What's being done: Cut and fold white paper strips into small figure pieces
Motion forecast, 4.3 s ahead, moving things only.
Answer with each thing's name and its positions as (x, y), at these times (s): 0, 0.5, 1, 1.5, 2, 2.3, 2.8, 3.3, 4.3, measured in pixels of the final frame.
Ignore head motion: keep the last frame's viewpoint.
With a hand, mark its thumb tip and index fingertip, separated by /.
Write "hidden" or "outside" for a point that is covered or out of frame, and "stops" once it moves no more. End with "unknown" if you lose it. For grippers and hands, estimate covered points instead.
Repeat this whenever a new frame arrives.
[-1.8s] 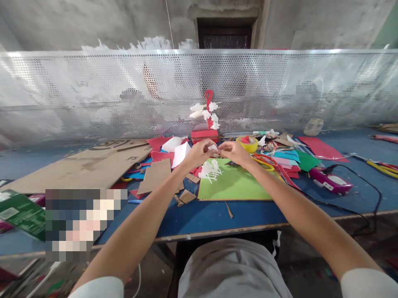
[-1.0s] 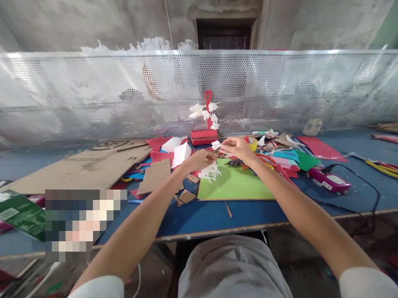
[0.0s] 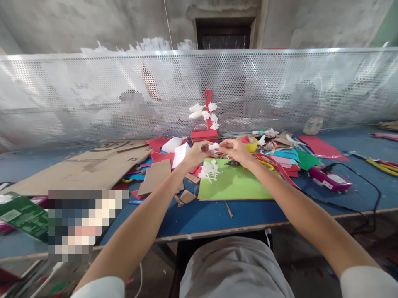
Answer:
left hand: (215, 152)/(215, 146) (216, 149)/(216, 146) (218, 150)/(218, 147) (217, 149)/(216, 148) (210, 157)/(212, 156) (206, 163)/(211, 162) (204, 155)/(209, 153) (214, 155)/(211, 155) (216, 153)/(213, 149)

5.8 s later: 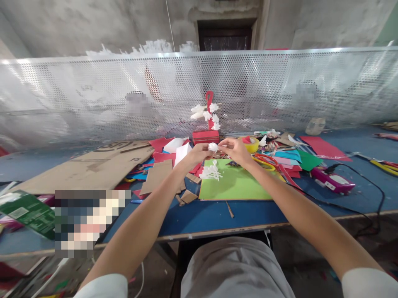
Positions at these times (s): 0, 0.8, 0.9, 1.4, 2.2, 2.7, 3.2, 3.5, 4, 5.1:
white paper flower bunch: (213, 147) (226, 139) (226, 139) (217, 142) (218, 142) (212, 154) (213, 153) (214, 154) (215, 146) (218, 141)
left hand: (215, 153)/(216, 151) (212, 150)/(211, 153) (211, 155)/(210, 156) (216, 164)/(216, 165) (211, 156)/(216, 155) (211, 144)/(210, 141) (210, 149)/(217, 145) (210, 151)/(218, 148) (221, 154)/(224, 139) (213, 152)/(215, 145)
right hand: (219, 148)/(219, 147) (228, 144)/(230, 140) (228, 143)/(230, 139) (224, 145)/(224, 142) (224, 145)/(224, 143) (217, 153)/(216, 152) (218, 152)/(217, 150) (218, 151)/(217, 150) (223, 147)/(223, 145) (223, 145)/(224, 142)

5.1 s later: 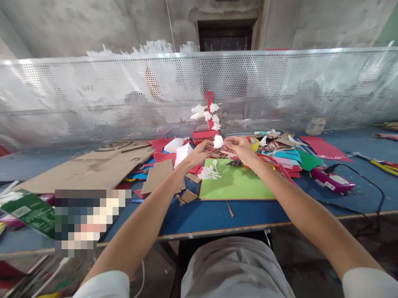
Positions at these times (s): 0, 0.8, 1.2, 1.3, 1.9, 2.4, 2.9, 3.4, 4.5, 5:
left hand: (213, 152)/(216, 146) (214, 157)/(215, 156) (218, 155)/(219, 154) (217, 154)/(220, 151) (218, 151)/(220, 149) (216, 150)/(217, 149) (218, 148)/(218, 148) (217, 148)/(217, 149) (219, 148)/(224, 145) (212, 170)/(215, 168)

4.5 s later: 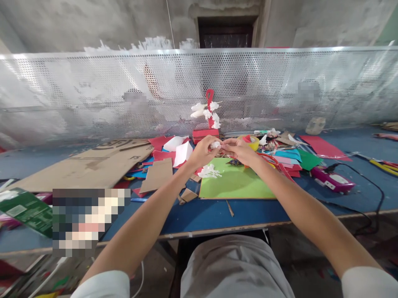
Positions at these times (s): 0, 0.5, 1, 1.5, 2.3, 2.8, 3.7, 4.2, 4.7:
white paper flower bunch: (215, 145) (219, 143) (218, 144) (213, 152) (215, 154) (217, 148) (211, 143) (213, 142) (216, 141)
left hand: (219, 147)/(224, 144) (212, 169)/(214, 167) (211, 163)/(215, 164) (214, 143)/(216, 143) (212, 150)/(220, 151) (221, 157)/(227, 138) (219, 147)/(217, 145) (216, 151)/(216, 147) (207, 164)/(210, 164)

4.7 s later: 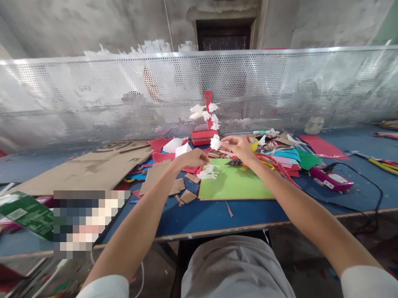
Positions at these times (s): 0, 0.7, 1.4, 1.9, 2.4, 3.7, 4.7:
white paper flower bunch: (215, 142) (212, 144) (222, 141) (219, 140) (216, 145) (212, 158) (214, 156)
left hand: (206, 165)/(209, 165) (216, 154)/(218, 151) (215, 143)/(217, 143) (212, 160)/(216, 156) (207, 169)/(212, 165) (205, 149)/(211, 149) (210, 151)/(218, 150)
right hand: (222, 144)/(221, 142) (219, 145)/(218, 144) (225, 146)/(225, 142) (226, 144)/(226, 140) (223, 146)/(223, 143) (219, 158)/(215, 145) (219, 152)/(218, 150)

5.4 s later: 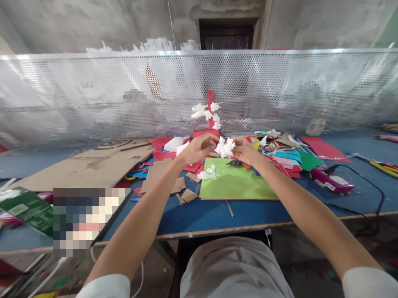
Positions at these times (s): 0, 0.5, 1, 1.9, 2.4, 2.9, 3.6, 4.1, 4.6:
white paper flower bunch: (225, 147) (220, 145) (218, 149) (216, 149) (218, 150) (217, 146) (211, 142) (216, 142) (216, 144)
left hand: (213, 151)/(220, 144) (208, 171)/(216, 164) (207, 158)/(210, 158) (213, 153)/(216, 153) (214, 151)/(215, 154) (225, 157)/(225, 131) (218, 145)/(216, 145) (214, 159)/(215, 149) (203, 171)/(209, 172)
right hand: (230, 149)/(229, 143) (227, 146)/(228, 143) (226, 149)/(225, 145) (222, 151)/(222, 147) (223, 153)/(223, 149) (224, 148)/(224, 145) (218, 149)/(217, 145) (222, 145)/(222, 144) (223, 147)/(223, 145)

